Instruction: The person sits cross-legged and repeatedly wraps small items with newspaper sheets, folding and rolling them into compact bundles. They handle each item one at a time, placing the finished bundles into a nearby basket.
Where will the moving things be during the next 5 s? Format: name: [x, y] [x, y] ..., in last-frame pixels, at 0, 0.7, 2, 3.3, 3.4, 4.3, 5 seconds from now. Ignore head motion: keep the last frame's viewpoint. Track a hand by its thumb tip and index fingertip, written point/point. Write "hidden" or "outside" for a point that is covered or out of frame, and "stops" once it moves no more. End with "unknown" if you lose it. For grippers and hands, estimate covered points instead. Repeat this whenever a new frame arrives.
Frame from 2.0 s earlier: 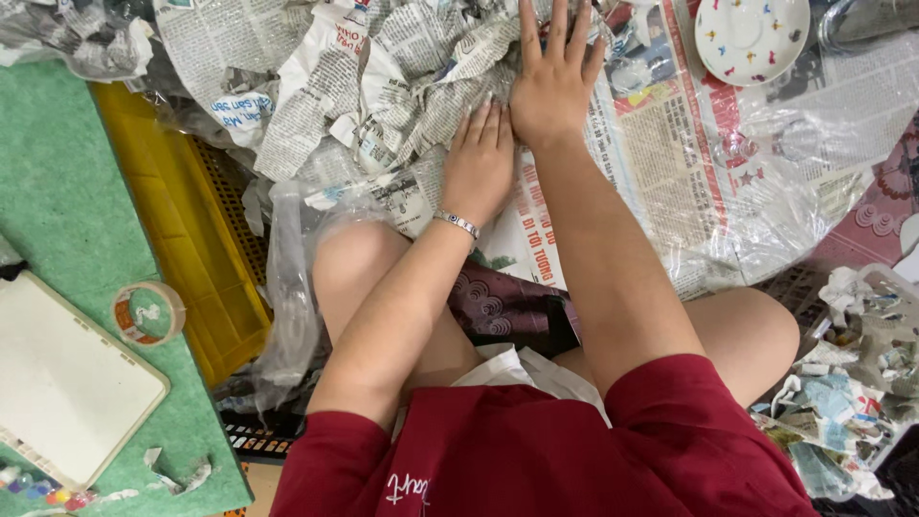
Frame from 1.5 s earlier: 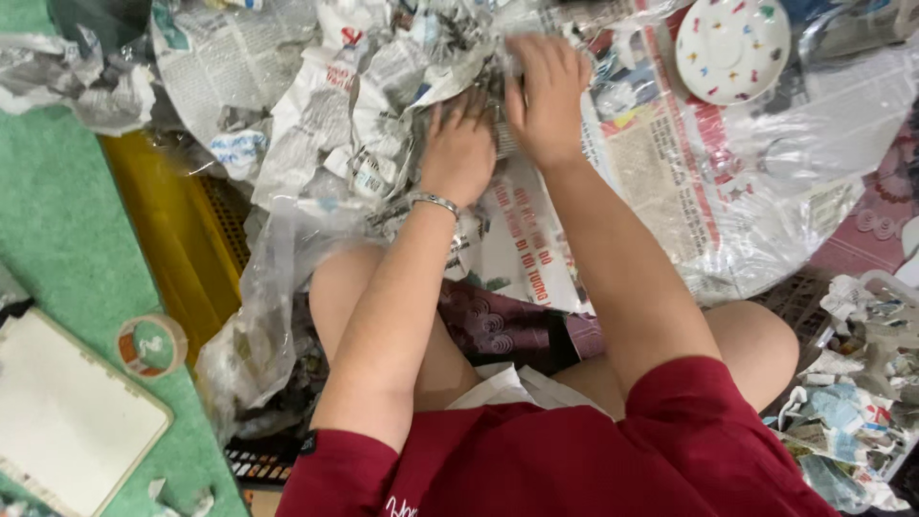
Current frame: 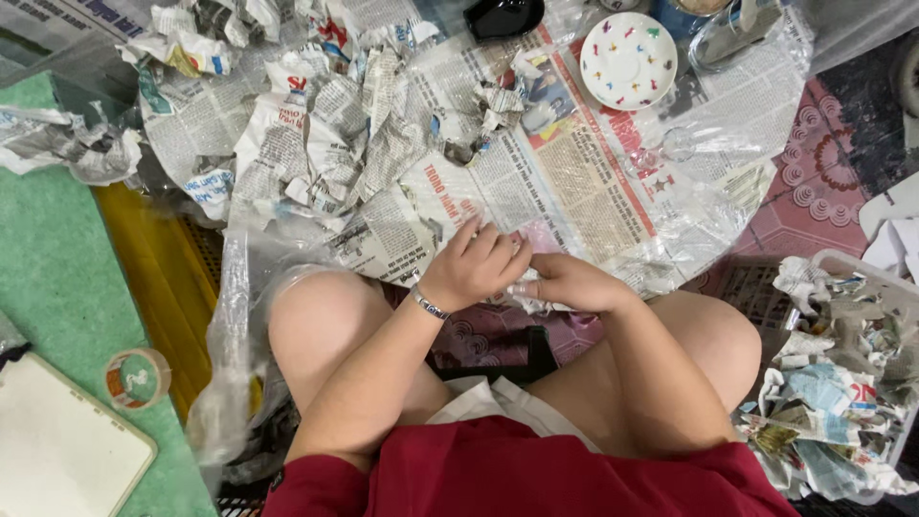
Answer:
small newspaper-wrapped glass: [528, 284] [507, 322] [511, 236] [514, 246] [513, 244] [496, 291] [501, 252]
left hand: [509, 252]/[518, 239] [520, 299]/[528, 294] [528, 241]/[512, 201] [515, 251]/[481, 257] [516, 247]/[482, 252] [518, 273]/[511, 265] [525, 249]/[517, 224]
right hand: [521, 294]/[522, 278] [507, 363]/[515, 367] [506, 258]/[523, 249] [518, 261]/[532, 247] [515, 261]/[532, 250] [476, 332]/[477, 326] [488, 282]/[498, 254]

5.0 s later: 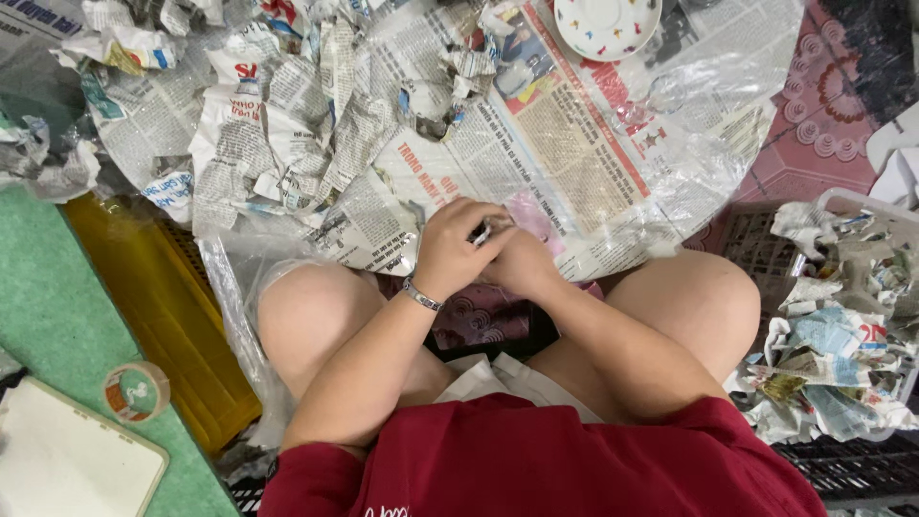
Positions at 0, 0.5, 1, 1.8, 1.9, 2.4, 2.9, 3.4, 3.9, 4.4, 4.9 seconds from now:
small newspaper-wrapped glass: [485, 234] [466, 284] [561, 214] outside outside outside outside hidden hidden hidden hidden
clear drinking glass: hidden outside outside outside outside outside outside [732, 136] [508, 181] [497, 153] [477, 131]
newspaper sheet with blue patch: hidden hidden outside outside outside outside outside [755, 142] [527, 179] [509, 162] [516, 178]
left hand: [508, 230]/[498, 204] [492, 270]/[501, 251] [466, 197]/[450, 156] [478, 206]/[466, 161] [478, 204]/[465, 157] [476, 207]/[464, 163] [472, 206]/[465, 165] [470, 204]/[459, 164] [467, 183]/[466, 153] [474, 183]/[477, 162] [478, 192]/[476, 163]
right hand: [476, 265]/[485, 235] [480, 315]/[464, 284] [548, 249]/[549, 213] outside outside outside outside [775, 166]/[771, 145] [546, 174]/[534, 160] [537, 157]/[518, 143] [551, 173]/[539, 150]

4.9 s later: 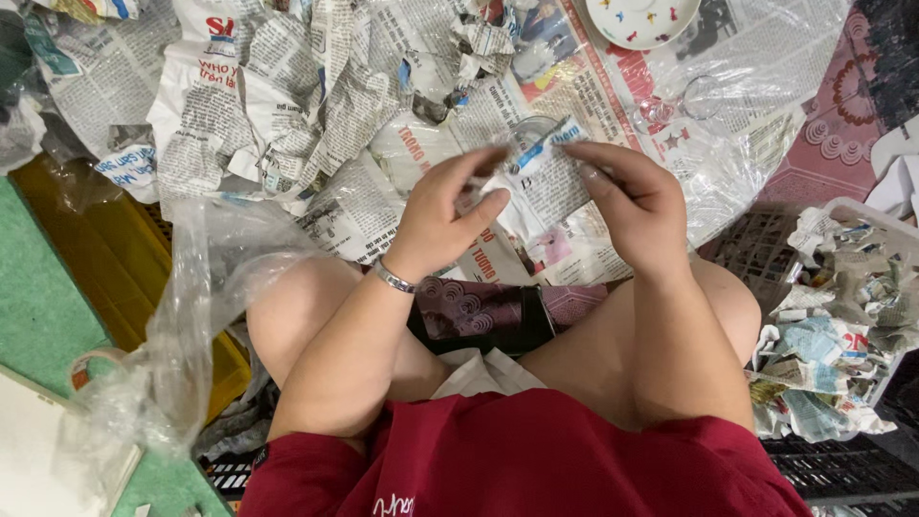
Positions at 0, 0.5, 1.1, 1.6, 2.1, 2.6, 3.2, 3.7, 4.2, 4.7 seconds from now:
clear drinking glass: [533, 145] [536, 149] [536, 149] [536, 149] [536, 149] hidden hidden [577, 212] [518, 322] [502, 288]
newspaper sheet with blue patch: [546, 181] [486, 164] [557, 146] [549, 180] [540, 180] [565, 140] [501, 215] [491, 174] [479, 171] [479, 179]
left hand: [504, 194]/[501, 159] [504, 199]/[460, 200] [454, 155]/[420, 122] [515, 197]/[535, 185] [523, 199]/[509, 161] [523, 239]/[526, 219] [518, 237]/[522, 200] [498, 238]/[498, 188] [503, 240]/[502, 187] [500, 254]/[490, 177]
right hand: [584, 176]/[574, 149] [519, 206]/[519, 169] [614, 157]/[626, 155] [618, 137]/[596, 139] [617, 132]/[601, 133] [687, 92]/[660, 79] [564, 137]/[553, 123] [565, 203]/[572, 170] [535, 270]/[535, 264] [513, 262]/[511, 255]

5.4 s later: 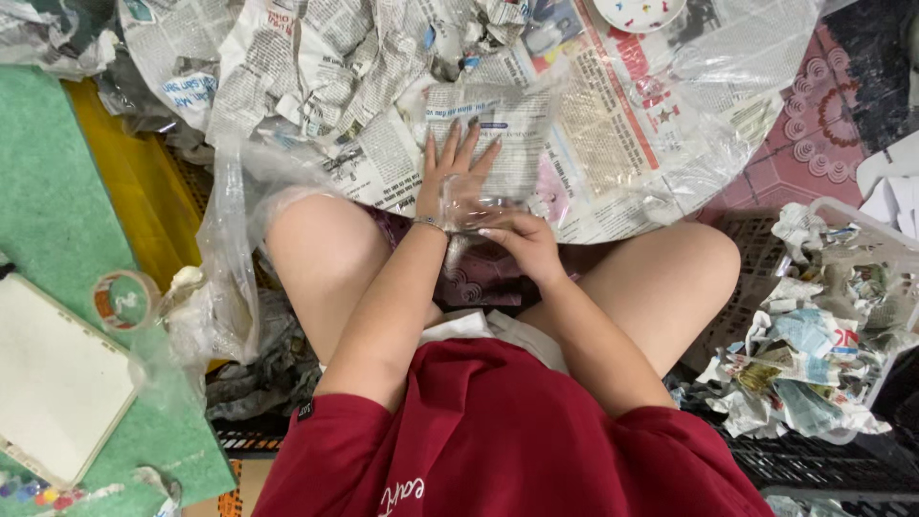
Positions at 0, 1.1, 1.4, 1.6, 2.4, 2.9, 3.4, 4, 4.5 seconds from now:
newspaper sheet with blue patch: [488, 141] [481, 137] [462, 138] [465, 141] [471, 151] [477, 159] stops
left hand: [500, 200]/[494, 143] [488, 237]/[490, 184] [472, 233]/[498, 183] [471, 230]/[475, 169] [472, 222]/[466, 186] [496, 257]/[496, 201] [491, 229]/[491, 172] [487, 201]/[501, 129] [477, 184]/[487, 142]
right hand: [492, 232]/[489, 227] [510, 230]/[509, 223] [504, 236]/[507, 204] [509, 245]/[511, 197] [505, 222]/[509, 218] [513, 205]/[515, 218] [537, 203]/[549, 196] [501, 224]/[501, 167] [501, 208]/[497, 141]

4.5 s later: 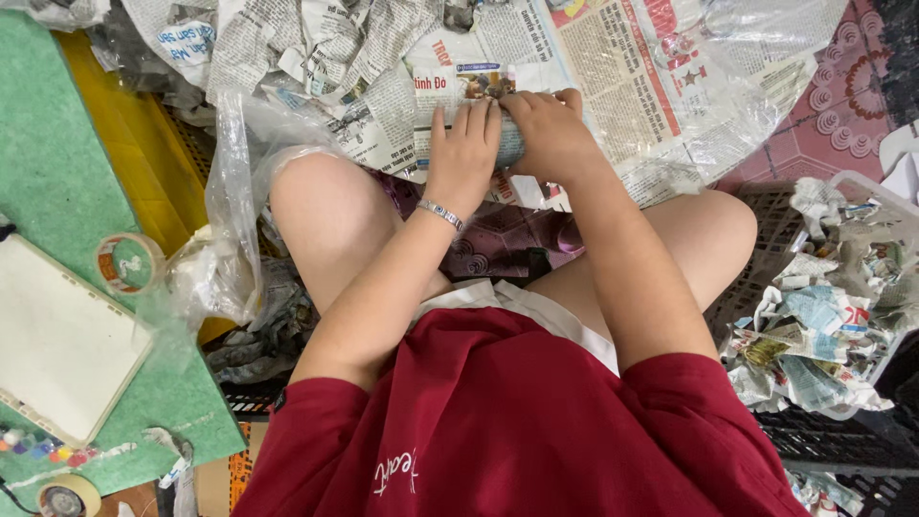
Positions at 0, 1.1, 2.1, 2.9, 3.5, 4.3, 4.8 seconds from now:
newspaper sheet with blue patch: [491, 122] [503, 99] [506, 72] [529, 183] [532, 134] [524, 166] [529, 199]
left hand: [484, 148]/[495, 102] [491, 130]/[495, 68] [484, 102]/[495, 46] [503, 186]/[505, 131] [521, 166]/[502, 117] [524, 199]/[520, 137] [530, 227]/[544, 158]
right hand: [509, 174]/[505, 101] [506, 165]/[516, 66] [508, 115]/[516, 34] [548, 171]/[550, 138] [513, 165]/[542, 146] [506, 185]/[537, 170] [597, 151]/[583, 151]

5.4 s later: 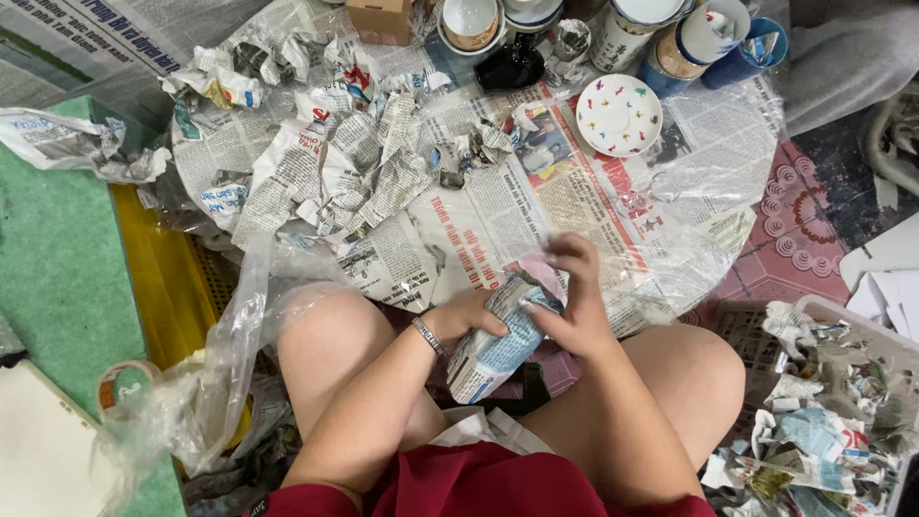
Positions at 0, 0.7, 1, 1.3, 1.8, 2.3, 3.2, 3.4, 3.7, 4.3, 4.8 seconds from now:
newspaper sheet with blue patch: [503, 336] [491, 330] [501, 316] [522, 302] [522, 317] [510, 312] [512, 285] [510, 289] [509, 298] [504, 293] [549, 236]
left hand: [501, 330]/[521, 312] [502, 310]/[515, 300] [513, 300]/[509, 279] [516, 307]/[523, 261] [501, 388]/[535, 293] [505, 310]/[515, 275] [491, 274]/[483, 266] [485, 263]/[474, 256] [479, 274]/[510, 257] [465, 256]/[475, 248] [515, 222]/[521, 213]
right hand: [530, 303]/[544, 264] [526, 275]/[504, 268] [542, 272]/[527, 263] [571, 261]/[549, 256] [552, 270]/[523, 269] [531, 275]/[511, 276] [570, 268]/[546, 261] [558, 274]/[538, 263] [558, 270]/[532, 263] [507, 319]/[533, 272] [536, 252]/[578, 228]

